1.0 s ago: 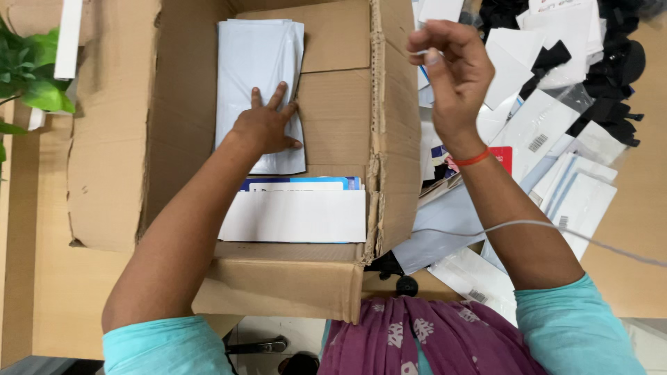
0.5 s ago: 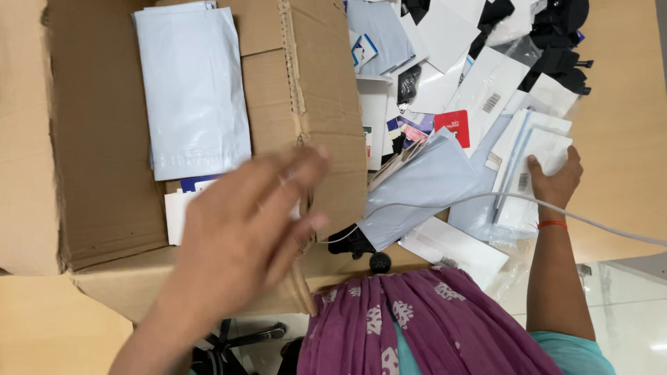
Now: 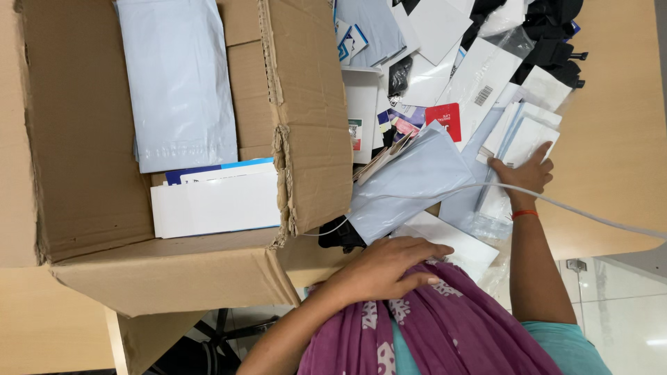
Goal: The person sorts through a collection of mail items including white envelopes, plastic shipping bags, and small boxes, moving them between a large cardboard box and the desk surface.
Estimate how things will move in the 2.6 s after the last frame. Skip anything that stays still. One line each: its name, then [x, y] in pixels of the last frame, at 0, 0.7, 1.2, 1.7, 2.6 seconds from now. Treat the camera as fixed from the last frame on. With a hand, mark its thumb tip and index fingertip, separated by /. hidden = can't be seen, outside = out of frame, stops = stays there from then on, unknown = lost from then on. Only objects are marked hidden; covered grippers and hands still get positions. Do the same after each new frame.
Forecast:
stack of Paytm QR cards in clear plastic sleeves: [518, 167] [524, 147] [446, 154] [448, 171] [475, 167]
left hand: [438, 281]/[449, 252] [446, 253]/[449, 223] [445, 223]/[404, 165] [422, 214]/[417, 173] [435, 248]/[418, 192]
right hand: [489, 163]/[552, 145] [547, 169]/[507, 123] [445, 193]/[429, 149] [445, 185]/[441, 144] [515, 164]/[463, 115]

